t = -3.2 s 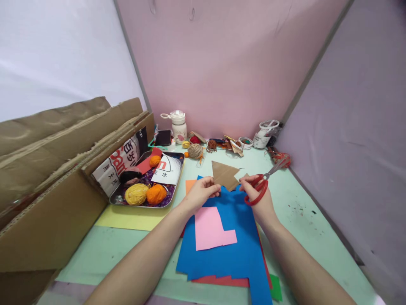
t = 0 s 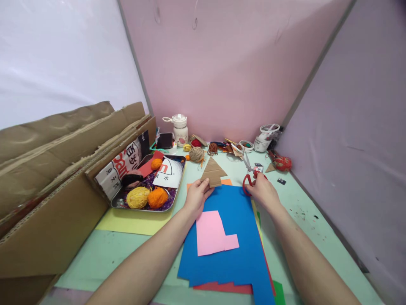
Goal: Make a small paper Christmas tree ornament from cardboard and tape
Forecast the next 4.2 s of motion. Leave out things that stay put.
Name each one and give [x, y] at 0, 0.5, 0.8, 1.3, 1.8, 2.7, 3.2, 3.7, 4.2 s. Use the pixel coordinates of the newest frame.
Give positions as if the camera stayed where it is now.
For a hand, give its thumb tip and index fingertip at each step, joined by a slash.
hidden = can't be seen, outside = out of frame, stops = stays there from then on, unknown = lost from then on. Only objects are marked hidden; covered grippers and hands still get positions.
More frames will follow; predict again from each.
brown cardboard tree cutout: [213, 172] [218, 176] [216, 174] [213, 176] [213, 176] [214, 176] [223, 186] [221, 206] [223, 210]
red-handled scissors: [251, 175] [246, 181] [244, 185] stops
pink paper piece: [213, 235] [213, 235] [213, 235] [211, 237] [214, 237] [214, 241] stops
blue paper sheet: [228, 252] [228, 252] [228, 252] [228, 252] [228, 252] [228, 252] [236, 240] [232, 239] [232, 239]
left hand: [210, 179]/[210, 179] [214, 183]/[207, 177] [213, 182]/[204, 176] [211, 183]/[204, 178] [210, 182]/[204, 178] [211, 183]/[205, 178] [218, 188]/[213, 179] [216, 209]/[217, 197] [214, 213]/[220, 201]
right hand: [248, 185]/[253, 177] [244, 187]/[250, 180] [245, 188]/[253, 186] [211, 246]/[208, 214] [215, 225]/[221, 206] [216, 236]/[219, 220] [233, 195]/[235, 193] [237, 167]/[236, 168] [235, 154]/[234, 158]

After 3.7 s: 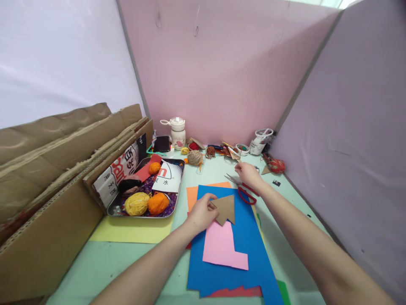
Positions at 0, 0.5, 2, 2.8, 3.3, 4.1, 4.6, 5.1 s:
brown cardboard tree cutout: [224, 209] [221, 210] [235, 213] [235, 213] [235, 213] [235, 213] [235, 213] [231, 217]
thin white tape roll: hidden [232, 158] [224, 190] [224, 206] [224, 208] [225, 207] [221, 209] [216, 214]
left hand: [218, 212]/[219, 200] [216, 216]/[221, 205] [216, 197]/[212, 192] [224, 209]/[228, 208] [224, 210]/[226, 210] [226, 212]/[229, 206] [223, 206]/[224, 206] [220, 202]/[219, 204]
right hand: [236, 170]/[235, 171] [234, 158]/[233, 161] [236, 196]/[235, 193] [234, 207]/[229, 202] [233, 209]/[226, 206] [234, 208]/[229, 208] [240, 202]/[237, 197] [236, 226]/[233, 208]

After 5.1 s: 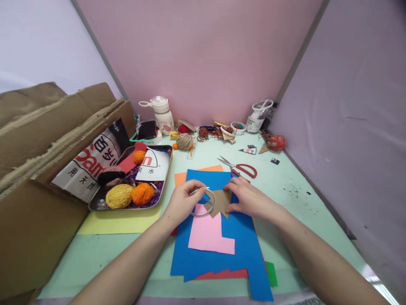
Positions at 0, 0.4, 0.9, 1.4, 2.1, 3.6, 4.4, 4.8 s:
thin white tape roll: [202, 202] [207, 208] [206, 204] [202, 205] [201, 204] [202, 204] [198, 203] [195, 202]
left hand: [206, 188]/[207, 190] [213, 197]/[216, 198] [219, 185]/[216, 192] [223, 192]/[213, 197] [217, 192]/[209, 198] [216, 193]/[211, 197] [216, 191]/[207, 197] [208, 190]/[202, 192]
right hand: [226, 210]/[224, 192] [218, 193]/[219, 198] [232, 182]/[234, 187] [235, 185]/[237, 191] [235, 187]/[237, 193] [235, 184]/[233, 188] [223, 199]/[220, 197] [222, 199]/[217, 193]

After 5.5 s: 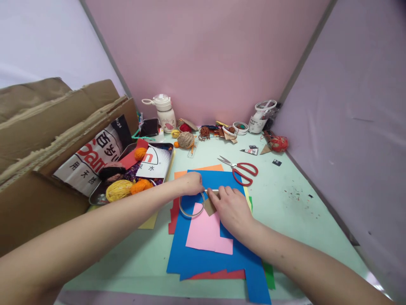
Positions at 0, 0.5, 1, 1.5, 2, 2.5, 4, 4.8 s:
brown cardboard tree cutout: [210, 204] [210, 204] [218, 199] [218, 199] [218, 199] [218, 199] [218, 199] [211, 202]
red-handled scissors: [239, 170] [239, 170] [240, 167] [237, 168] [245, 181] [232, 202] [253, 181] [259, 183]
thin white tape roll: [192, 202] [191, 203] [192, 204] [192, 204] [193, 204] [193, 203] [190, 195] [193, 188]
left hand: [202, 190]/[200, 190] [202, 189]/[200, 191] [200, 190]/[199, 192] [200, 190]/[199, 191] [199, 189]/[199, 191] [199, 189]/[199, 192] [197, 180]/[195, 181] [195, 173]/[191, 176]
right hand: [220, 200]/[209, 189] [218, 199]/[207, 188] [235, 181]/[226, 170] [240, 174]/[245, 171] [247, 183]/[252, 184] [237, 209]/[236, 198] [258, 183]/[262, 184] [213, 196]/[204, 178]

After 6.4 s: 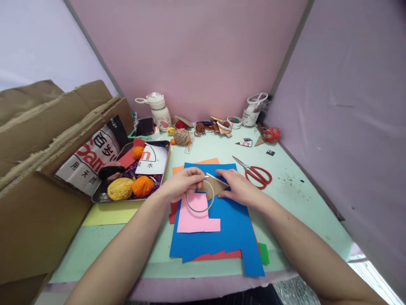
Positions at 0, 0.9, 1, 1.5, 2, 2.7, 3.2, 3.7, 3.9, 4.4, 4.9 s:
brown cardboard tree cutout: [212, 186] [218, 167] [213, 173] [213, 180] [205, 179] stops
thin white tape roll: [200, 195] [195, 228] [197, 219] [205, 204] [190, 215] [192, 210] [205, 207] [200, 210] [197, 211] stops
left hand: [207, 176]/[204, 179] [207, 205]/[204, 208] [208, 201]/[205, 204] [215, 184]/[210, 187] [204, 198]/[203, 201] [206, 193]/[204, 195] [212, 187]/[212, 193] [207, 189]/[204, 198] [205, 190]/[200, 198] [203, 192]/[198, 198] [203, 194]/[198, 200]
right hand: [220, 194]/[216, 173] [222, 175]/[220, 168] [219, 180]/[218, 171] [219, 179]/[220, 185] [219, 183]/[211, 178] [221, 179]/[216, 180] [217, 183]/[218, 188] [224, 179]/[223, 182] [223, 180]/[223, 184] stops

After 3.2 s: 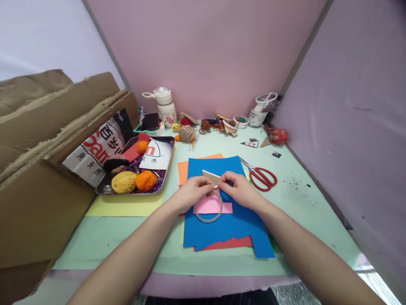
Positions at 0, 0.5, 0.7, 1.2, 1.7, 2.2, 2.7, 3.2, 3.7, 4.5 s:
thin white tape roll: [208, 206] [203, 208] [200, 209] [198, 209] [197, 210] [197, 211] [197, 211] [198, 211] [196, 213] [198, 215]
left hand: [216, 186]/[215, 192] [210, 188]/[207, 197] [208, 189]/[203, 196] [207, 190]/[201, 196] [206, 192]/[200, 198] stops
right hand: [221, 183]/[222, 187] [228, 178]/[227, 182] [227, 180]/[227, 184] [227, 182]/[227, 186] [226, 181]/[227, 185] [226, 182]/[228, 185] [227, 180]/[231, 183] [226, 185]/[222, 187] [226, 195]/[219, 192] [222, 197]/[213, 189]

